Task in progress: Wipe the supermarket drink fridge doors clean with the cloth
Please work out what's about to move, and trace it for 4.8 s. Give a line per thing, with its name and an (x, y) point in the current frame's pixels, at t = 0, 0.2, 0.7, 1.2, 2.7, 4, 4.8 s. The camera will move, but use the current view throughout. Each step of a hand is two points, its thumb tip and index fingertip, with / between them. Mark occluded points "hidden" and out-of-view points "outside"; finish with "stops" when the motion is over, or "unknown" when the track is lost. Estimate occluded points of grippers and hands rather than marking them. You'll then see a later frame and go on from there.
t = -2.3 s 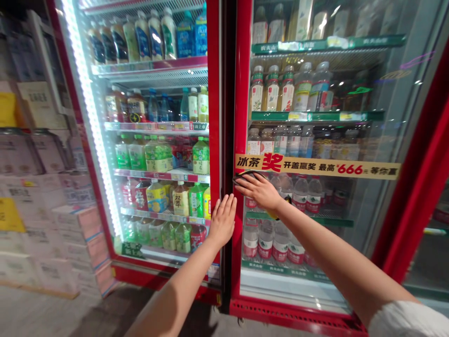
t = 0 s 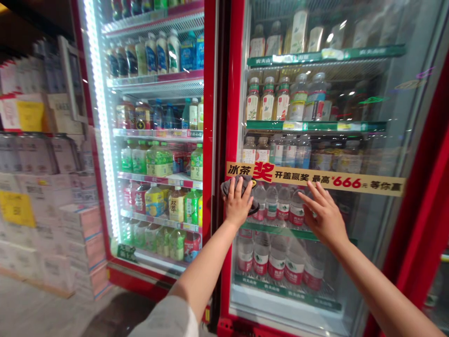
gray and yellow cleaning cloth: (239, 196) (247, 209) (255, 205) (274, 201) (341, 195) (352, 220) (347, 216)
left hand: (249, 202)/(251, 186) (252, 213)/(262, 201) (269, 213)/(280, 203) (285, 207)/(297, 195) (352, 206)/(371, 192) (367, 235)/(388, 228) (357, 229)/(376, 220)
right hand: (305, 206)/(295, 196) (306, 213)/(295, 203) (314, 217)/(304, 198) (326, 216)/(314, 198) (395, 241)/(375, 229) (437, 265)/(401, 239) (406, 245)/(389, 217)

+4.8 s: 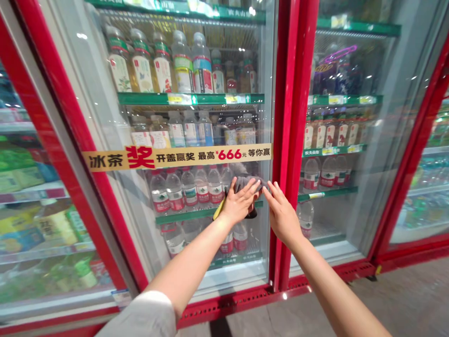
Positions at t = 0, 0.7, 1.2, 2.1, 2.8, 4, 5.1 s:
gray and yellow cleaning cloth: (243, 194) (193, 198) (184, 219) (149, 234) (121, 221) (145, 253) (175, 247)
left hand: (250, 202)/(261, 191) (209, 202)/(212, 186) (197, 219)/(202, 202) (160, 231)/(165, 211) (138, 226)/(135, 209) (157, 248)/(142, 237) (183, 245)/(180, 231)
right hand: (274, 207)/(261, 187) (255, 212)/(238, 194) (239, 218)/(220, 200) (206, 229)/(184, 214) (172, 246)/(154, 235) (195, 267)/(181, 261) (225, 249)/(216, 240)

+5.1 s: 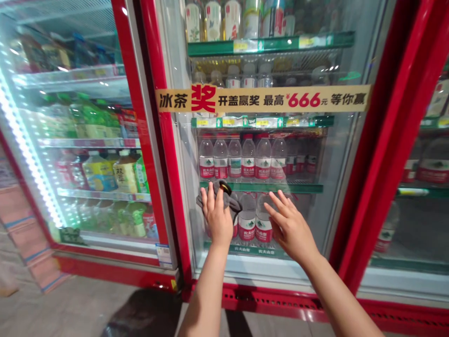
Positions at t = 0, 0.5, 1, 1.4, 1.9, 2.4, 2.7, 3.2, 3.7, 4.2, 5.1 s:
gray and yellow cleaning cloth: (218, 203) (239, 198) (282, 192) (292, 213) (309, 220) (315, 218) (353, 162) (335, 211) (314, 257) (318, 212) (295, 215)
left hand: (226, 205)/(225, 187) (253, 200)/(245, 183) (294, 200)/(298, 183) (304, 224)/(319, 210) (317, 234)/(337, 222) (319, 225)/(339, 219) (357, 176)/(381, 161) (344, 223)/(370, 226) (324, 269)/(339, 281) (325, 220)/(341, 211) (302, 224)/(312, 215)
right hand: (274, 218)/(263, 207) (305, 222)/(292, 213) (342, 223)/(326, 216) (360, 228)/(344, 217) (364, 238)/(348, 225) (375, 239)/(358, 223) (394, 234)/(381, 214) (424, 230)/(407, 209) (397, 233)/(373, 222) (400, 224)/(377, 210) (356, 223)/(336, 217)

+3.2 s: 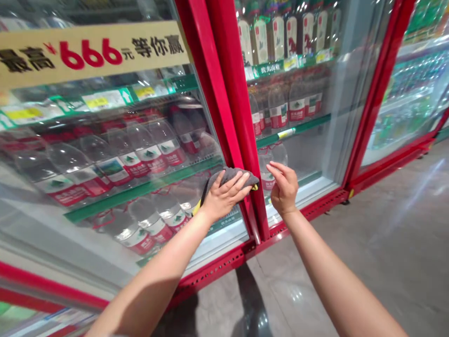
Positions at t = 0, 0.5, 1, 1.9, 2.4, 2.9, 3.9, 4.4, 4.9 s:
gray and yellow cleaning cloth: (227, 187) (235, 226) (217, 193) (200, 206) (171, 219) (130, 245) (98, 286) (100, 298) (103, 297)
left hand: (237, 193)/(252, 188) (244, 231)/(255, 234) (225, 197)/(233, 184) (209, 210)/(213, 198) (186, 221)/(183, 207) (145, 242)/(134, 231) (115, 271)/(92, 267) (110, 281)/(86, 282) (109, 286)/(85, 288)
right hand: (277, 178)/(265, 166) (268, 186)/(255, 183) (259, 183)/(242, 178) (233, 196)/(219, 198) (209, 210)/(194, 213) (182, 229)/(170, 230) (136, 267)/(127, 269) (132, 274)/(126, 276) (140, 280)/(132, 285)

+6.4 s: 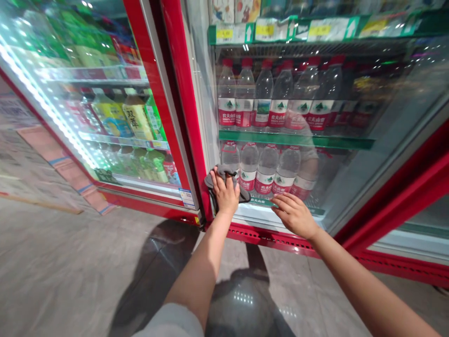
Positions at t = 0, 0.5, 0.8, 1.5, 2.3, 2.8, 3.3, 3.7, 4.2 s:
gray and yellow cleaning cloth: (225, 186) (244, 182) (253, 202) (282, 192) (318, 202) (345, 200) (310, 223) (304, 223) (296, 220)
left hand: (238, 190)/(233, 177) (254, 188)/(256, 177) (262, 207)/(274, 207) (292, 202)/(303, 196) (329, 209)/(345, 213) (356, 210)/(368, 214) (317, 233)/(331, 242) (309, 231)/(320, 239) (304, 228)/(314, 233)
right hand: (275, 211)/(271, 211) (291, 217)/(285, 215) (301, 221)/(296, 219) (334, 232)/(328, 229) (361, 240)/(357, 238) (365, 245)/(361, 244) (369, 250)/(369, 253) (368, 250)/(365, 252) (351, 240)/(346, 239)

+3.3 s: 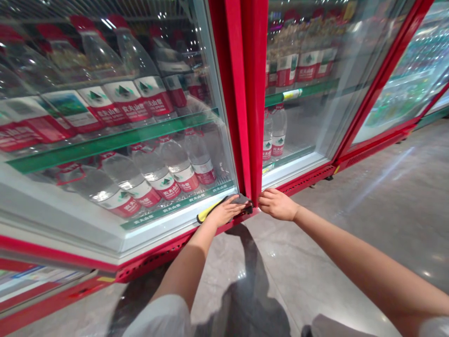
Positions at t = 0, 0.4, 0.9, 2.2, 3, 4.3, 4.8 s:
gray and yellow cleaning cloth: (226, 207) (224, 209) (215, 212) (169, 236) (132, 243) hidden hidden
left hand: (234, 212)/(245, 213) (228, 215)/(240, 214) (224, 215)/(234, 213) (178, 238)/(187, 231) (141, 238)/(121, 235) unknown
right hand: (258, 207)/(261, 208) (257, 209)/(258, 210) (243, 209)/(243, 209) (182, 239)/(181, 240) (114, 243)/(102, 249) (156, 244)/(153, 245) (164, 230)/(158, 233)

